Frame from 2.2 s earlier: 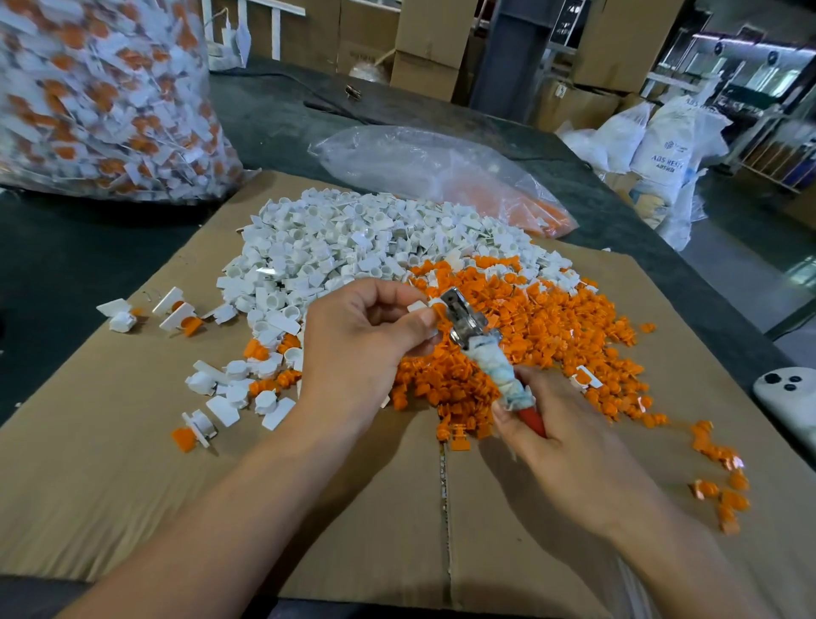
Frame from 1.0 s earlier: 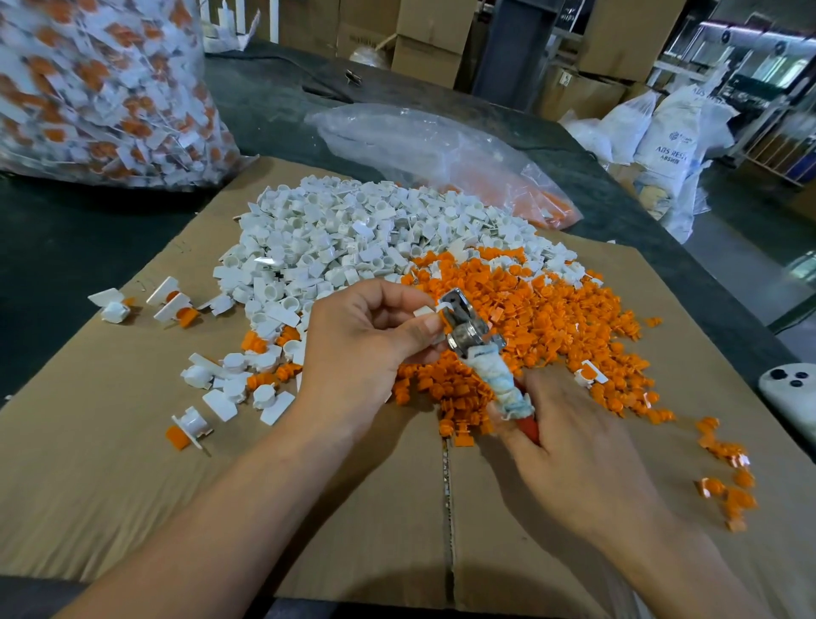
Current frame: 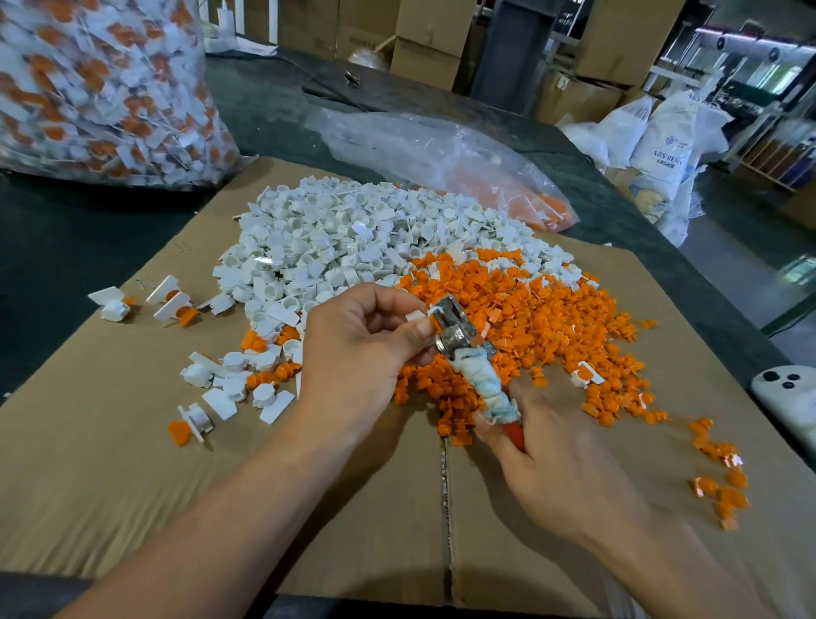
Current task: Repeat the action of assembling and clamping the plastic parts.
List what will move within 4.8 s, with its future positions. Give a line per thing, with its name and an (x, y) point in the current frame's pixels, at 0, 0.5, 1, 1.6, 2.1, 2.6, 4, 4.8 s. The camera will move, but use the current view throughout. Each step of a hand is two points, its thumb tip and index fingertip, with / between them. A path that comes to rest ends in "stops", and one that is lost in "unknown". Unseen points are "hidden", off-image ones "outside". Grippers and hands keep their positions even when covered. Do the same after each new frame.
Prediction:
red-handled pliers with taped grip: (492, 394) (488, 395) (484, 397) (590, 429) (622, 446) (631, 452) (643, 451) (643, 451)
white plastic clip with orange insert: (422, 319) (419, 320) (418, 320) (414, 315) (410, 316) (423, 330) (300, 254) (210, 271)
left hand: (429, 321)/(430, 311) (425, 323)/(425, 312) (424, 322)/(425, 313) (414, 317)/(410, 307) (401, 320)/(406, 306) (410, 327)/(426, 302) (296, 259)/(286, 233) (196, 282)/(192, 262)
right hand: (462, 411)/(502, 426) (459, 411)/(500, 430) (457, 414)/(497, 429) (562, 468)/(584, 428) (619, 491)/(613, 421) (617, 454)/(619, 404) (441, 356)/(446, 333) (448, 357)/(446, 337)

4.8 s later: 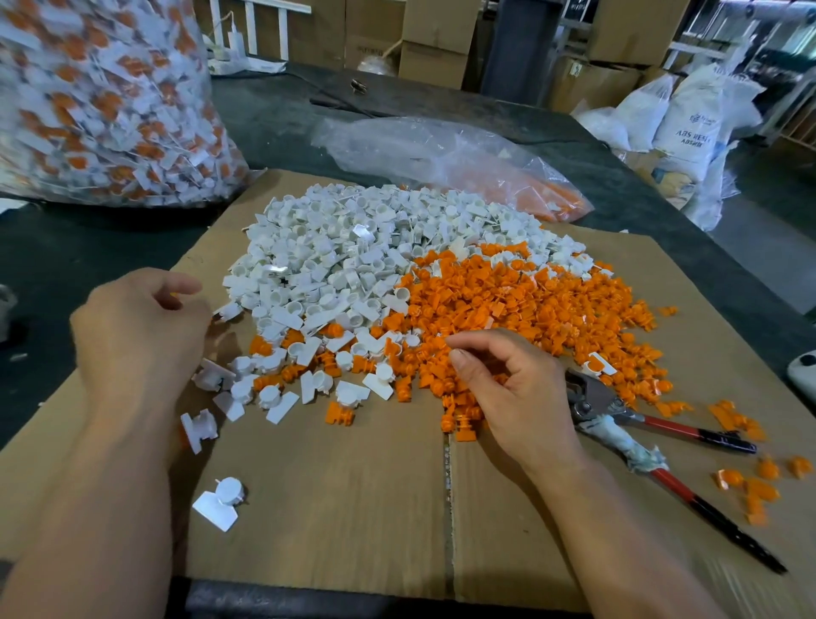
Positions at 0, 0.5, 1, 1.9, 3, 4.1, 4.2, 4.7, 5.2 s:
white plastic clip with orange insert: (212, 279) (161, 292) stops
left hand: (204, 292)/(200, 273) (276, 312)/(279, 300) (281, 340)/(276, 324) (419, 340)/(427, 332) (449, 337)/(450, 326) (427, 333)/(434, 313) (429, 337)/(430, 323) (446, 345)/(449, 337) (434, 343)/(441, 330)
right hand: (447, 352)/(442, 332) (452, 351)/(443, 331) (452, 350)/(445, 331) (449, 344)/(447, 326) (428, 359)/(440, 330) (453, 338)/(455, 332) (453, 338)/(459, 331) (445, 338)/(448, 342) (433, 352)/(441, 322)

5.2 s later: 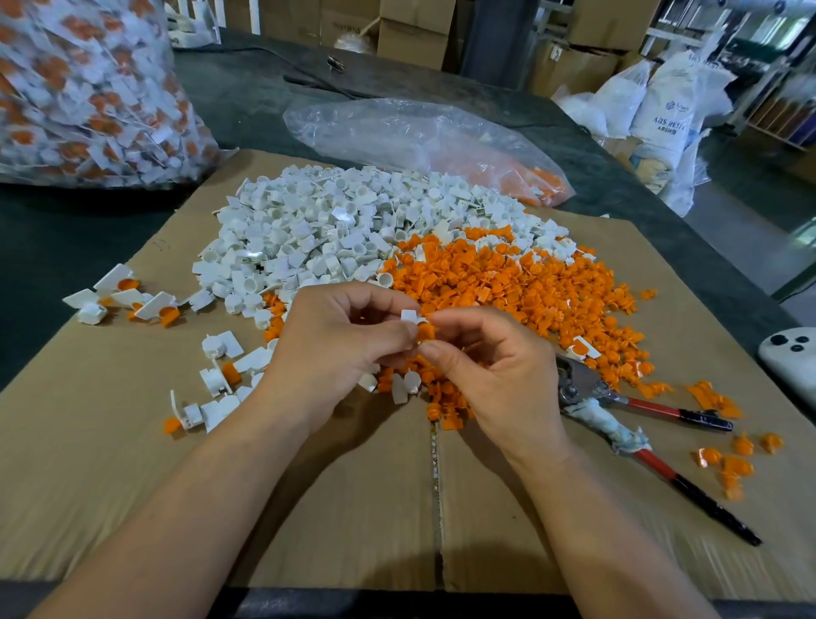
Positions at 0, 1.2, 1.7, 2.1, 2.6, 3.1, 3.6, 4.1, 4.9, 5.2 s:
left hand: (419, 330)/(427, 315) (425, 344)/(436, 327) (423, 346)/(430, 323) (427, 344)/(437, 327) (426, 340)/(434, 321) (421, 337)/(430, 323) (428, 347)/(431, 327) (414, 340)/(431, 330) (433, 337)/(440, 327) (429, 338)/(428, 321)
right hand: (418, 338)/(427, 307) (421, 345)/(435, 301) (424, 346)/(433, 300) (422, 344)/(434, 304) (423, 335)/(435, 285) (426, 337)/(435, 296) (424, 339)/(431, 297) (410, 354)/(420, 309) (436, 335)/(430, 312) (421, 343)/(428, 293)

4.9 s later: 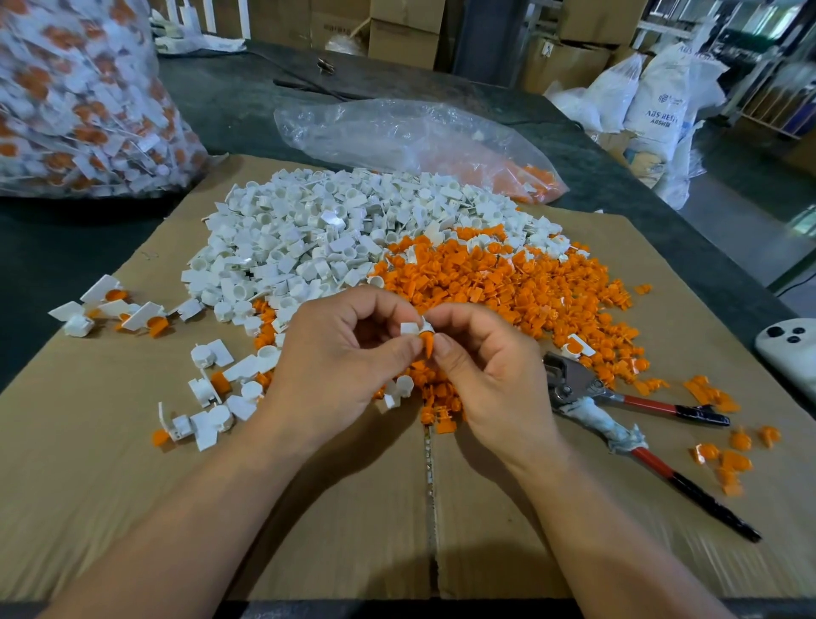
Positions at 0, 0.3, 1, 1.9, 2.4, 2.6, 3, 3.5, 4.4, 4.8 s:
white plastic clip base: (412, 329) (398, 321) (400, 333) (396, 333) (400, 334) (400, 332) (403, 330) (403, 330) (399, 334) (396, 334)
orange plastic insert: (427, 342) (415, 331) (416, 335) (413, 337) (416, 337) (416, 337) (419, 339) (418, 341) (414, 340) (411, 338)
left hand: (423, 341)/(429, 330) (419, 342)/(416, 325) (409, 347)/(416, 331) (407, 345)/(413, 332) (408, 340)/(415, 331) (413, 341)/(417, 329) (416, 344)/(413, 327) (414, 344)/(411, 329) (410, 346)/(405, 332) (406, 342)/(406, 333)
right hand: (425, 338)/(419, 315) (411, 347)/(415, 296) (414, 339)/(419, 291) (417, 346)/(425, 292) (416, 345)/(422, 311) (411, 349)/(420, 314) (407, 351)/(421, 306) (404, 363)/(432, 320) (406, 360)/(416, 312) (413, 355)/(416, 311)

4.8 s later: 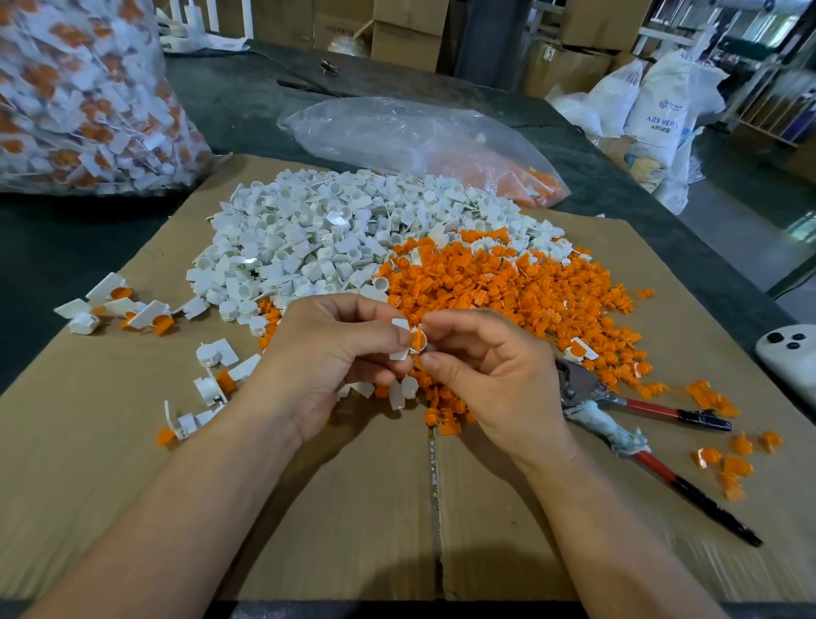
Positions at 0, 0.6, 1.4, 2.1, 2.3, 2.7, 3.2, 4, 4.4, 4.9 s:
red-handled pliers with taped grip: (631, 425) (631, 425) (631, 425) (635, 425) (643, 423) (666, 421) (662, 372) (491, 336) (501, 345) (502, 354)
white plastic clip base: (403, 336) (403, 338) (398, 331) (386, 310) (385, 311) (383, 309) (383, 308) (409, 252) (408, 260) (409, 265)
orange plastic insert: (418, 340) (421, 343) (414, 334) (401, 310) (400, 311) (397, 308) (399, 307) (428, 254) (427, 263) (427, 268)
left hand: (412, 343)/(414, 335) (416, 347)/(410, 339) (409, 339)/(402, 328) (398, 312)/(391, 304) (394, 312)/(386, 302) (392, 313)/(383, 301) (396, 314)/(386, 302) (421, 258)/(416, 249) (420, 267)/(411, 253) (424, 274)/(424, 264)
right hand: (419, 357)/(423, 313) (409, 353)/(416, 310) (497, 334)/(495, 294) (664, 510)/(628, 388) (649, 474)/(632, 408) (667, 440)/(666, 427) (613, 401)/(630, 433) (473, 402)/(462, 391) (468, 396)/(493, 388) (484, 386)/(493, 390)

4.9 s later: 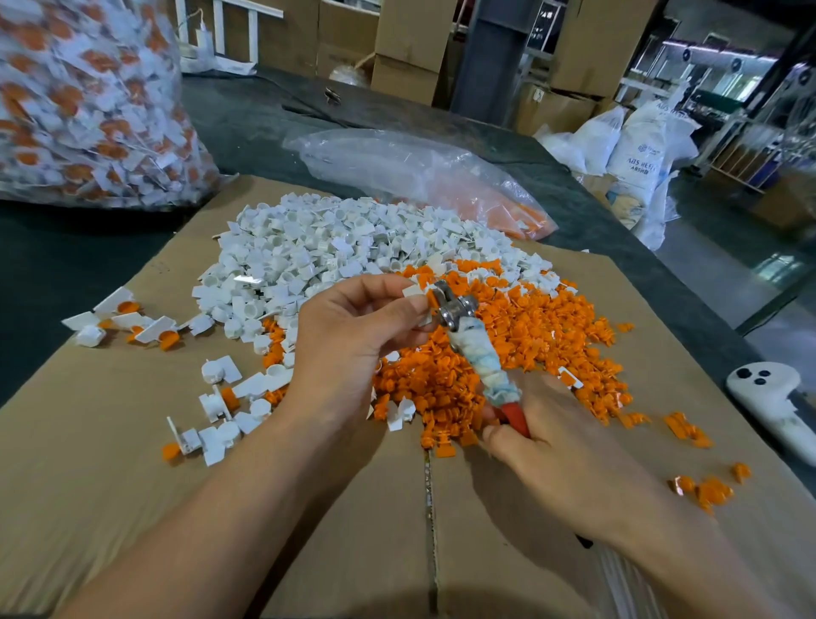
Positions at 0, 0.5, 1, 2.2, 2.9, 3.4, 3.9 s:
red-handled pliers with taped grip: (497, 382) (501, 389) (494, 393) (611, 458) (619, 455) stops
white plastic clip base: (416, 296) (418, 300) (414, 305) (416, 322) (406, 273) (352, 214) (342, 233)
orange plastic insert: (432, 300) (435, 304) (432, 309) (426, 315) (411, 262) (358, 203) (349, 224)
bunch of loose white and orange parts: (228, 405) (228, 405) (228, 405) (228, 405) (228, 405) (318, 388) (362, 380)
left hand: (429, 305)/(430, 295) (431, 310)/(434, 301) (423, 311)/(421, 303) (414, 314)/(411, 307) (399, 269)/(396, 263) (342, 208)/(338, 205) (332, 225)/(327, 219)
right hand: (478, 411)/(487, 415) (478, 410)/(500, 417) (470, 407)/(497, 424) (591, 502)/(608, 439) (447, 472)/(441, 457) unknown

